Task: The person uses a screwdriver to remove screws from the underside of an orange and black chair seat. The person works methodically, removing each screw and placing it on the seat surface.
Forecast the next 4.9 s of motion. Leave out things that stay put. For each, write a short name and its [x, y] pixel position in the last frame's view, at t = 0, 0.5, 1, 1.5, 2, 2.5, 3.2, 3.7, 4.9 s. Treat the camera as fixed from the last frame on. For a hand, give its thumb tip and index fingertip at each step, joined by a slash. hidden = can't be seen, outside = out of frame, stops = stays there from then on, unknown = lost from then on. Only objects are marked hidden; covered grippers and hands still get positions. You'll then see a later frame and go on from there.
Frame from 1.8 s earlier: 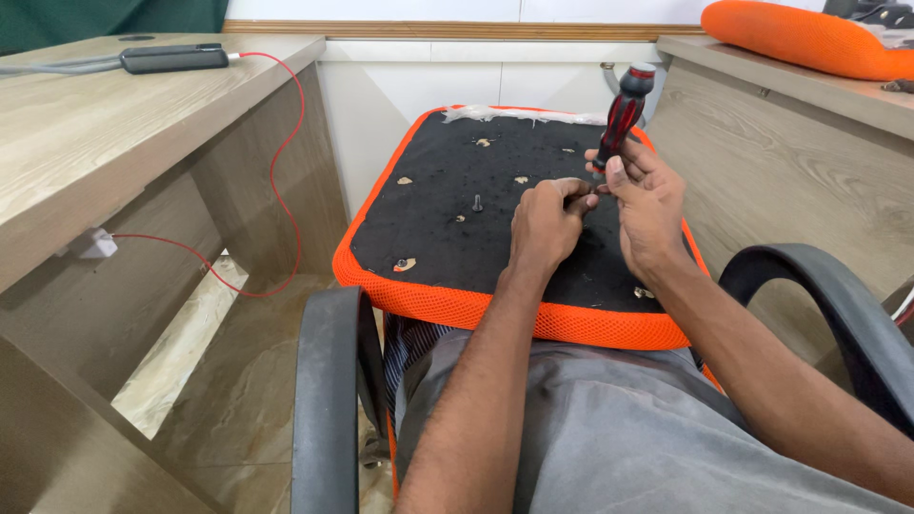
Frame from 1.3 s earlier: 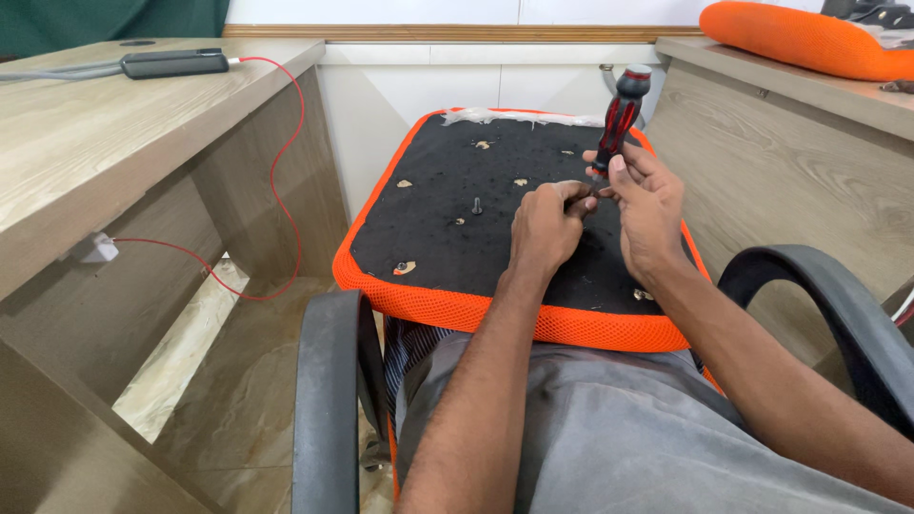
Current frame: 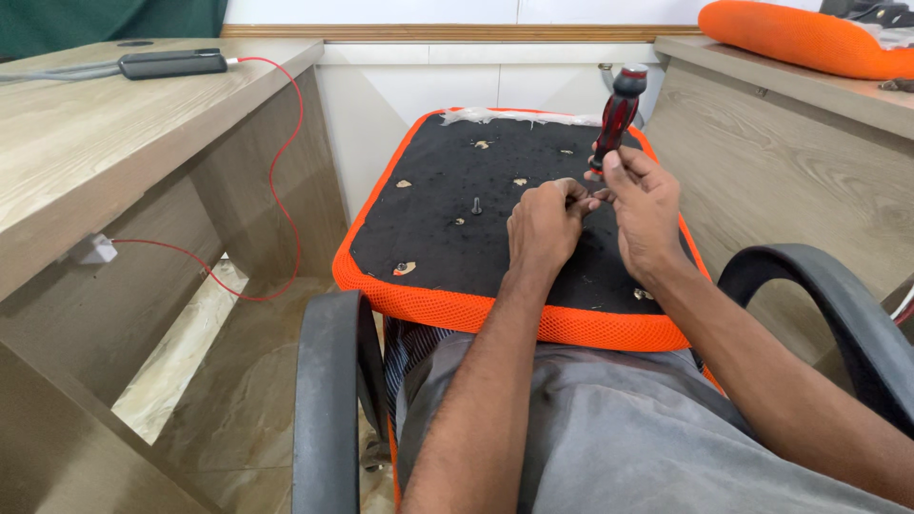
red and black screwdriver: [608, 143] [610, 143] [602, 144] [620, 144] [629, 149] [622, 146] [630, 151] [618, 150] [622, 148]
right hand: [610, 158]/[599, 148] [616, 154]/[596, 150] [606, 162]/[600, 154] [611, 159]/[598, 150] [611, 158]/[621, 144] [602, 163]/[607, 152] [602, 162]/[609, 147] [593, 167]/[602, 145] [602, 161]/[607, 143]

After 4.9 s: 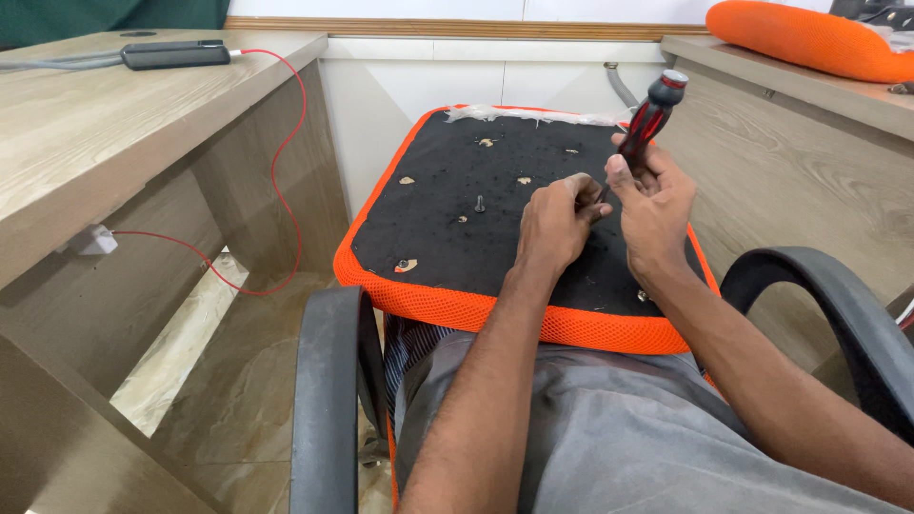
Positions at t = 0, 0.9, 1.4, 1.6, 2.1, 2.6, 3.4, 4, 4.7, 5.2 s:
red and black screwdriver: [633, 146] [625, 145] [614, 141] [625, 144] [629, 146] [629, 145] [644, 150] [651, 154] [640, 148] [642, 147]
left hand: [611, 206]/[595, 194] [613, 207]/[591, 200] [601, 199]/[599, 191] [608, 211]/[588, 208] [606, 207]/[592, 202] [609, 205]/[594, 201] [557, 178]/[557, 164] [556, 177]/[542, 171] [542, 176]/[537, 170] [534, 169]/[529, 165]
right hand: [612, 158]/[617, 140] [617, 158]/[616, 135] [615, 156]/[613, 141] [605, 158]/[609, 146] [611, 159]/[617, 139] [611, 161]/[616, 142] [624, 153]/[622, 136] [639, 148]/[627, 138] [626, 152]/[621, 134] [627, 152]/[627, 137]

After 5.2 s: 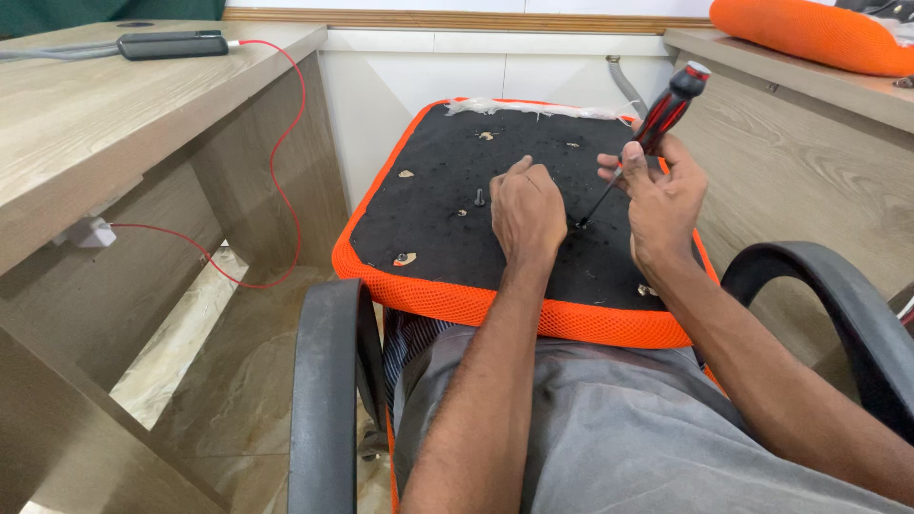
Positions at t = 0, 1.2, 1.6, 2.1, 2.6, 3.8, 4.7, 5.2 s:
red and black screwdriver: [646, 140] [644, 137] [647, 137] [641, 138] [638, 138] [620, 140] [614, 133] [627, 138]
left hand: [535, 163]/[530, 158] [543, 164]/[551, 185] [532, 150]/[552, 200] [549, 191]/[556, 189] [584, 177]/[562, 202] [602, 190]/[599, 186] [597, 195]/[590, 196] [604, 204]/[590, 203]
right hand: [630, 145]/[630, 129] [634, 143]/[633, 129] [647, 136]/[628, 130] [624, 151]/[626, 128] [630, 150]/[621, 127] [631, 148]/[613, 129] [600, 166]/[599, 156] [596, 165]/[606, 144]

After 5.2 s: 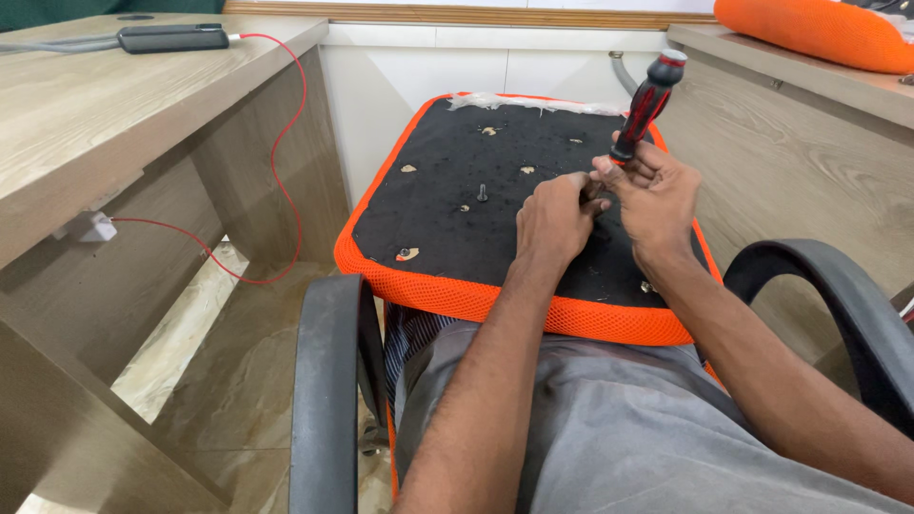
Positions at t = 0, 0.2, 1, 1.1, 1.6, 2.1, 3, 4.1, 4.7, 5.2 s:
red and black screwdriver: [631, 134] [636, 135] [684, 150] [687, 152] [671, 156] [656, 158] [655, 161] [707, 162] [687, 161] [658, 145]
orange and black chair seat: [518, 203] [518, 203] [518, 203] [518, 203] [518, 203] [518, 203] [518, 203] [535, 202] [541, 196] [551, 190]
left hand: [607, 201]/[593, 199] [588, 210]/[594, 200] [544, 191]/[544, 180] [589, 222]/[574, 211] [539, 224]/[536, 202] [492, 206]/[499, 200] [540, 172]/[546, 166] [400, 182]/[381, 196] [390, 190]/[375, 193] [409, 188]/[402, 210]
right hand: [599, 162]/[609, 141] [610, 157]/[615, 138] [633, 149]/[660, 144] [638, 148]/[665, 144] [623, 157]/[649, 148] [609, 164]/[633, 153] [607, 170]/[630, 158] [678, 185]/[706, 203] [666, 182]/[687, 187] [650, 167]/[661, 155]

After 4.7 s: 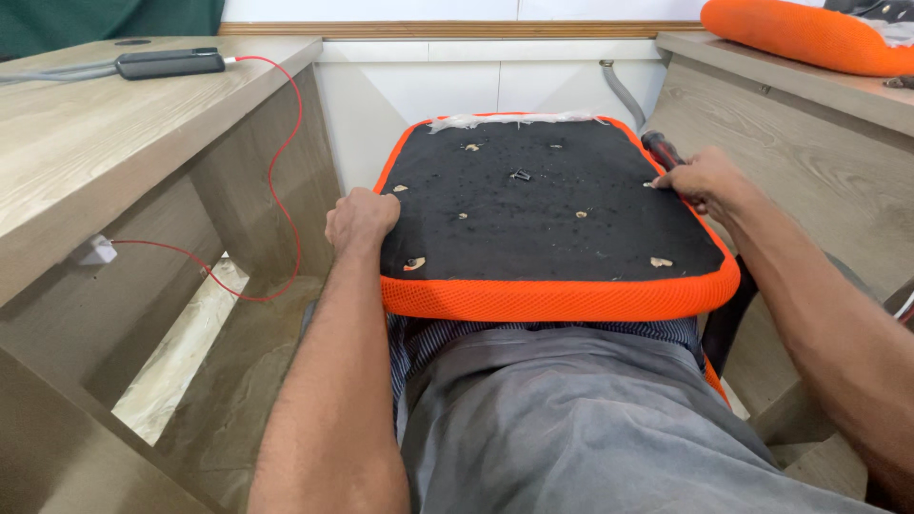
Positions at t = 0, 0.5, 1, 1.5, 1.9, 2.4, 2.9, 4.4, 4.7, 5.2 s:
red and black screwdriver: [674, 163] [645, 148] [541, 164] [633, 143] [687, 174] [664, 154] [586, 151] [603, 164] [600, 166] [602, 177]
orange and black chair seat: [531, 203] [541, 197] [541, 207] [534, 204] [539, 205] [546, 198] [560, 199] stops
small dark screw: [411, 261] [411, 261] [411, 261] [411, 261] [411, 261] [411, 261] [411, 261] [567, 275] [562, 275] [562, 287]
left hand: [381, 202]/[367, 205] [400, 199]/[394, 221] [399, 224]/[391, 233] [411, 230]/[368, 239] [407, 239]/[375, 240] [444, 245]/[396, 250] [483, 241]/[456, 223] [583, 248]/[584, 239] [581, 243]/[579, 238] [585, 260]/[578, 249]
right hand: [654, 184]/[675, 188] [638, 170]/[649, 157] [545, 131]/[516, 148] [607, 126]/[617, 135] [688, 184]/[703, 196] [662, 158]/[680, 158] [597, 116]/[569, 135] [642, 114]/[587, 164] [597, 111]/[588, 128] [581, 155]/[617, 175]

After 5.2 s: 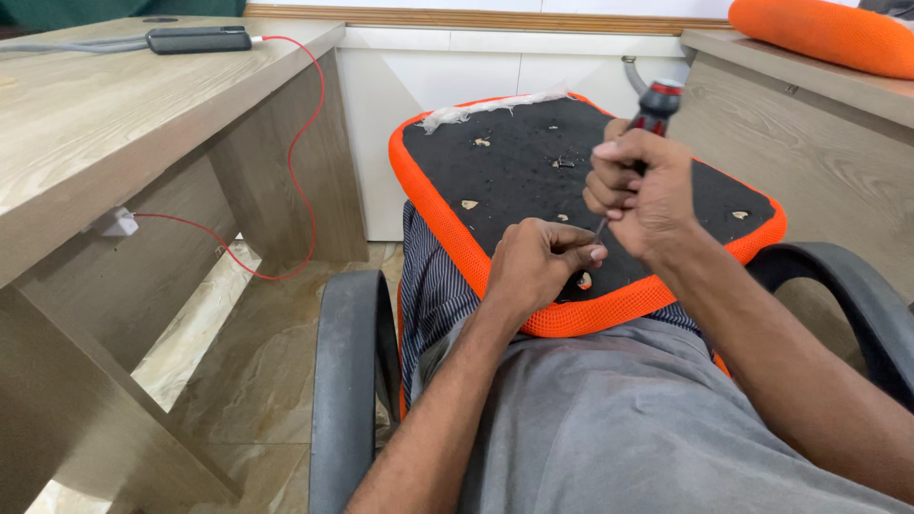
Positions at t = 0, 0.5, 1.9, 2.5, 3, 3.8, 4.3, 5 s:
red and black screwdriver: [628, 168] [637, 168] [609, 157] [609, 155] [597, 158] [612, 145] [605, 156] [608, 154]
small dark screw: [580, 278] [580, 275] [581, 273] [581, 272] [581, 271] [577, 260] [579, 267] [582, 266]
left hand: [605, 252]/[598, 242] [599, 257]/[596, 245] [593, 244]/[589, 236] [596, 248]/[588, 243] [594, 252]/[585, 255] [599, 208]/[603, 208] [600, 216]/[593, 216] [603, 227]/[594, 221]
right hand: [608, 145]/[644, 167] [625, 115]/[645, 156] [645, 136]/[597, 140] [637, 138]/[586, 134] [632, 139]/[583, 147] [640, 123]/[600, 128] [618, 125]/[597, 130] [635, 122]/[610, 132]

